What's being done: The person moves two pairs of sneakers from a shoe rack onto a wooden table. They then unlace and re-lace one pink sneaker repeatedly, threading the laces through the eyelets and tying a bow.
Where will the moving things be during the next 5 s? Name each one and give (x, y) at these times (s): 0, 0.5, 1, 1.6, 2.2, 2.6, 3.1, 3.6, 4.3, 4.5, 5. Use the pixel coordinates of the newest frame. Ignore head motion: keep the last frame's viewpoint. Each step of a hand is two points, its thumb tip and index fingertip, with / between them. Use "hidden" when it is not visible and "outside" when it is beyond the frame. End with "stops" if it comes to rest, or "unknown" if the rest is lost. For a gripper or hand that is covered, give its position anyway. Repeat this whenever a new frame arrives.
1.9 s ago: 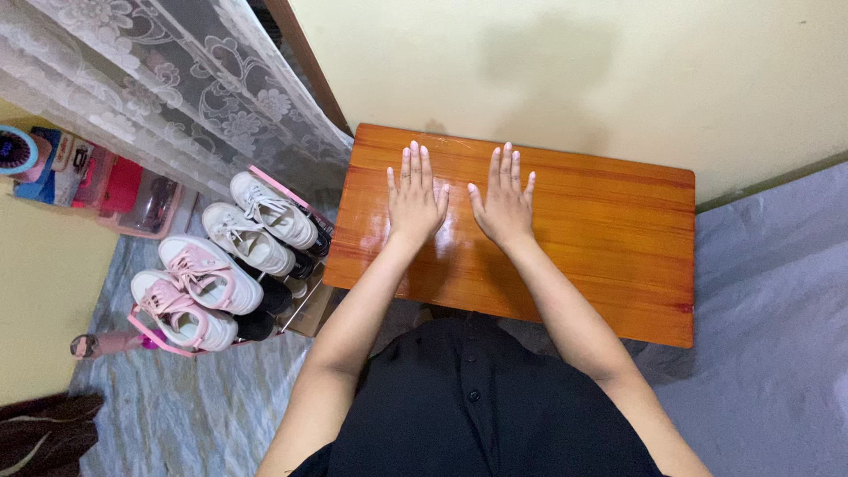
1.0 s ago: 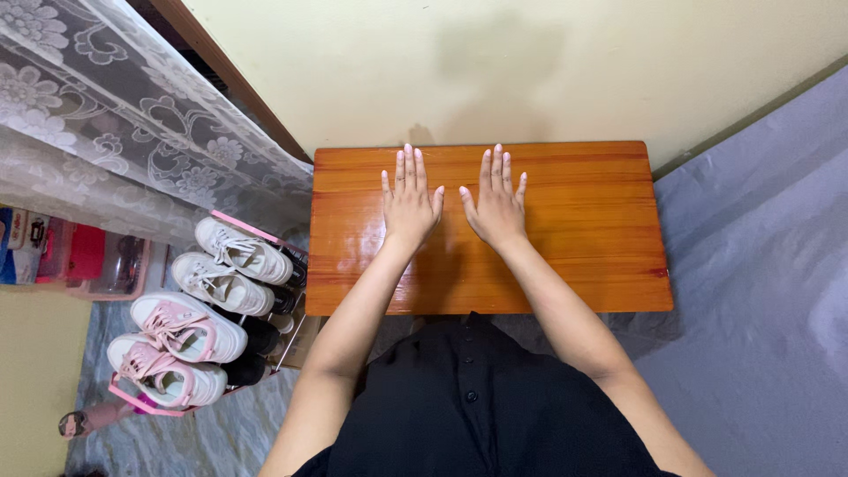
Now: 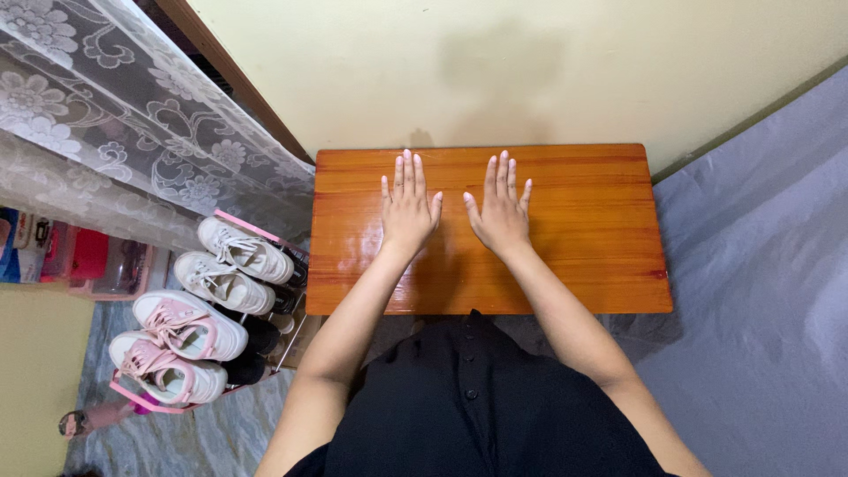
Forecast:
white sneaker: (224, 284) (224, 284) (224, 284) (224, 284) (224, 284) (224, 284) (224, 284) (242, 301) (231, 301) (223, 306) (222, 319)
white sneaker: (246, 250) (246, 250) (246, 250) (246, 250) (246, 250) (246, 250) (246, 250) (268, 267) (264, 264) (260, 266) (249, 278)
left hand: (439, 195)/(414, 158) (434, 195)/(406, 160) (424, 202)/(391, 168) (347, 297)/(344, 299) (309, 347)/(312, 349) (290, 343)/(283, 343) (267, 309)/(243, 314) (268, 316)/(243, 317) (260, 326)/(236, 317) (252, 329)/(228, 322) (260, 352)/(234, 344)
right hand: (466, 197)/(496, 159) (461, 194)/(489, 154) (447, 197)/(469, 154) (411, 255)/(412, 248) (374, 287)/(375, 279) (342, 288)/(342, 273) (288, 276)/(294, 253) (299, 270)/(318, 264) (302, 268)/(305, 263) (299, 268)/(302, 264) (300, 286)/(299, 281)

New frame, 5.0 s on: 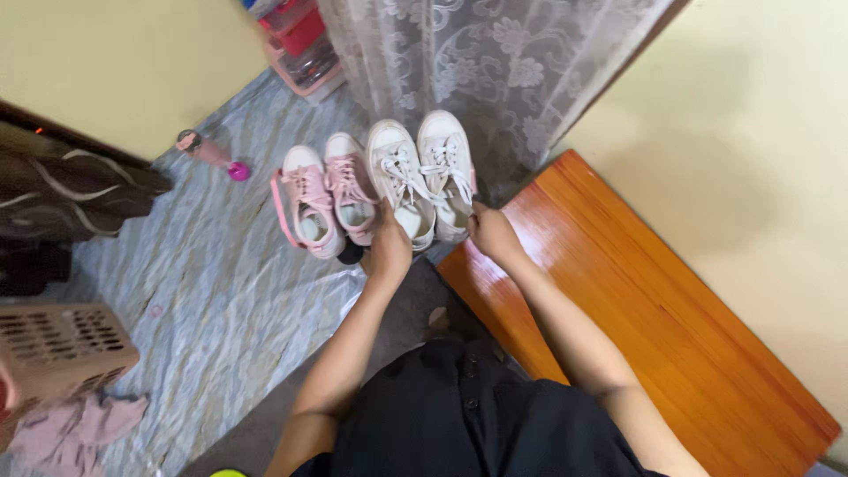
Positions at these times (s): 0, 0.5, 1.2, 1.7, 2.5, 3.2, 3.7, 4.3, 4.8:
white sneaker: (401, 183) (533, 258) outside outside (816, 447) (752, 433) (778, 421) stops
white sneaker: (447, 175) (588, 264) outside outside outside (787, 476) outside stops
left hand: (395, 231)/(382, 205) (499, 298)/(491, 263) (769, 463)/(784, 414) outside (764, 474)/(781, 439) (720, 457)/(735, 427) (719, 459)/(711, 430) (664, 384)/(664, 376) (555, 325)/(559, 314)
right hand: (472, 219)/(472, 213) (588, 323)/(586, 317) outside outside outside outside outside (751, 445)/(743, 437) (623, 360)/(625, 344)

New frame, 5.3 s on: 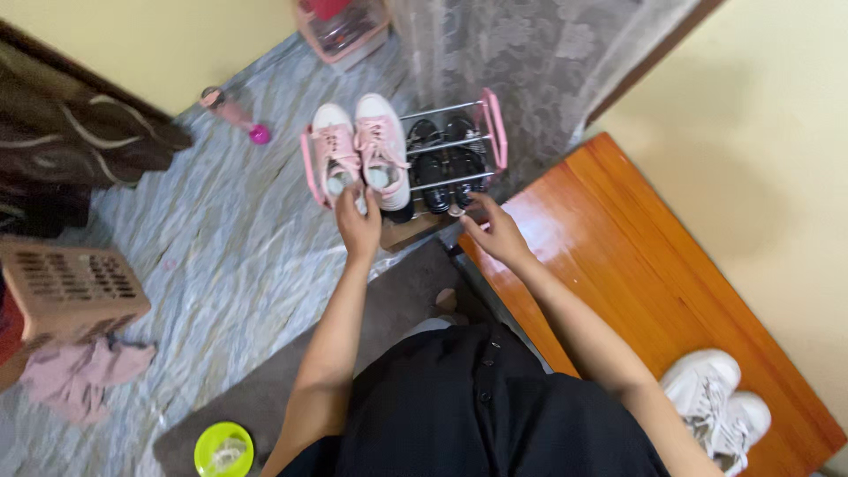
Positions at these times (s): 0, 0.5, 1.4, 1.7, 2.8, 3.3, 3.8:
pink sneaker: (338, 155) (348, 160) (328, 178) (328, 189) (533, 182) (700, 204) (753, 221)
pink sneaker: (383, 151) (388, 152) (371, 155) (378, 161) (607, 186) (776, 223) (813, 248)
left hand: (370, 190)/(360, 184) (340, 182)/(331, 168) (337, 218)/(314, 202) (340, 236)/(311, 215) (512, 236)/(495, 192) (665, 252)/(653, 211) (713, 261)/(708, 225)
right hand: (462, 220)/(470, 195) (408, 184)/(419, 162) (404, 188)/(402, 155) (419, 204)/(416, 160) (618, 252)/(634, 200) (770, 286)/(795, 242) (801, 307)/(829, 272)

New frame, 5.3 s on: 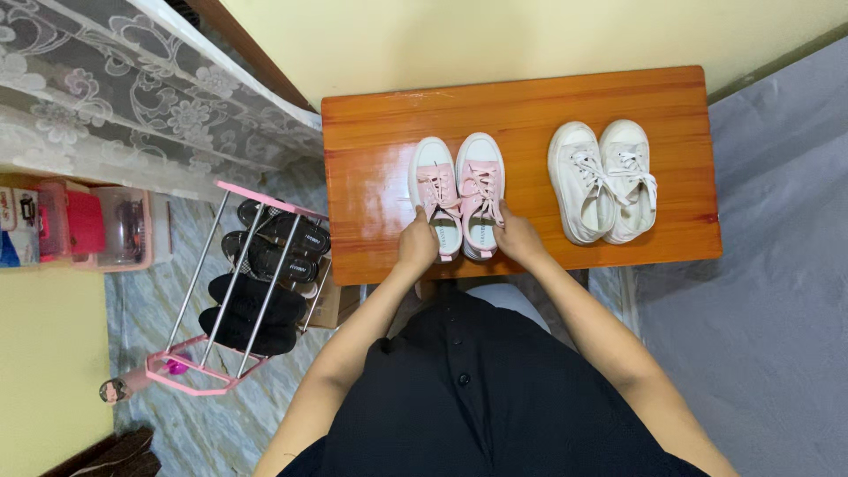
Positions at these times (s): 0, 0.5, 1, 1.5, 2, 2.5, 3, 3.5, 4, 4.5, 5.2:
pink sneaker: (480, 193) (487, 188) (482, 192) (482, 192) (483, 193) (485, 190) (483, 191) (486, 193) (510, 190) stops
left hand: (428, 226)/(415, 205) (440, 224)/(419, 201) (415, 182)/(412, 187) (425, 191)/(423, 184) (448, 223)/(418, 189) (432, 220)/(425, 182) (430, 223)/(423, 186) (429, 226)/(420, 188) (429, 226)/(421, 187) (434, 226)/(423, 188) (440, 232)/(437, 208)
right hand: (498, 225)/(503, 198) (498, 218)/(509, 192) (505, 220)/(504, 205) (513, 207)/(514, 190) (493, 221)/(507, 196) (502, 222)/(505, 191) (501, 225)/(504, 195) (510, 222)/(511, 193) (534, 220)/(536, 193) (521, 222)/(539, 180) (462, 236)/(461, 228)

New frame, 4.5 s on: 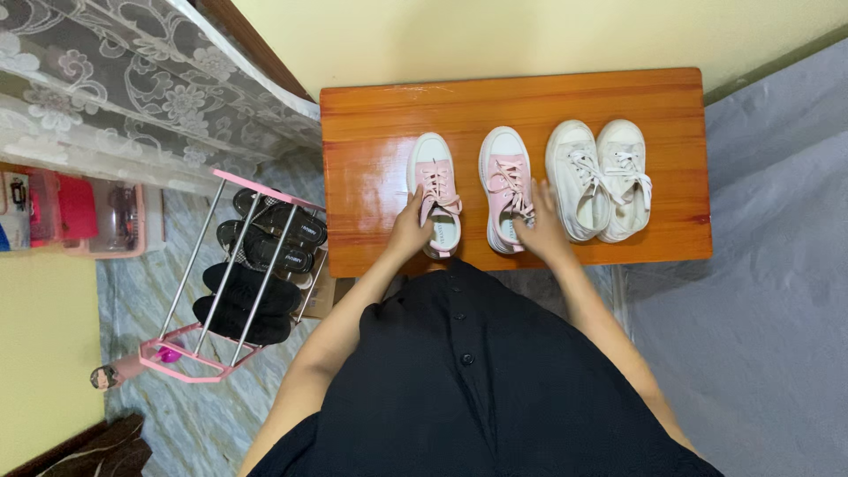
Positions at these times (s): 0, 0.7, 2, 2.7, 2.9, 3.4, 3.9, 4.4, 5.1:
left hand: (429, 220)/(418, 181) (435, 226)/(433, 202) (443, 184)/(433, 191) (409, 204)/(410, 198) (402, 206)/(403, 205) (398, 203)/(400, 195) (360, 192)/(361, 188) (304, 169)/(303, 164) (390, 194)/(387, 183)
right hand: (515, 219)/(535, 177) (456, 230)/(456, 223) (464, 221)/(464, 213) (480, 206)/(484, 203) (478, 192)/(479, 195) (466, 190)/(465, 189) (519, 169)/(520, 168) (581, 143)/(581, 142) (510, 170)/(512, 162)

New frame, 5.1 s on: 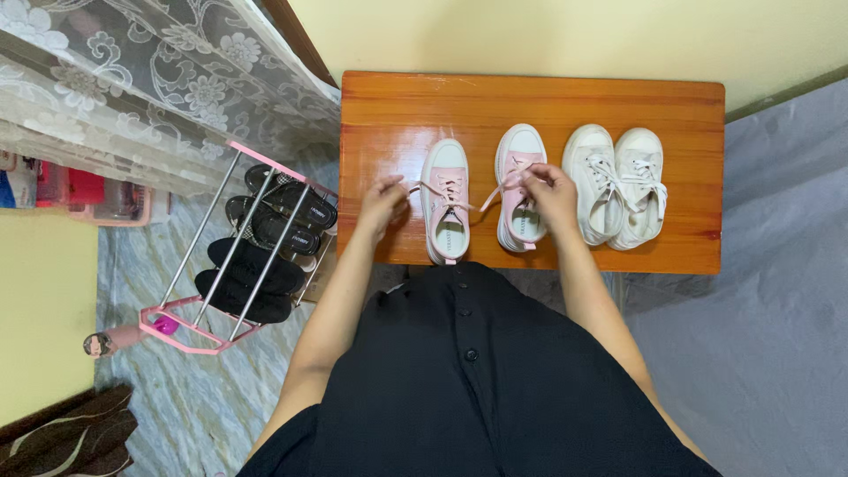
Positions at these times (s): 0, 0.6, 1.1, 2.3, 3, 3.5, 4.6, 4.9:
left hand: (404, 190)/(402, 179) (443, 219)/(423, 203) (429, 211)/(435, 212) (425, 189)/(427, 192) (388, 184)/(397, 192) (383, 185)/(391, 186) (369, 175)/(376, 182) (366, 178)/(372, 183)
right hand: (526, 175)/(529, 168) (458, 227)/(470, 222) (470, 220)/(469, 215) (463, 219)/(463, 209) (461, 211)/(460, 200) (466, 198)/(465, 199) (544, 156)/(534, 157) (581, 146)/(570, 146)

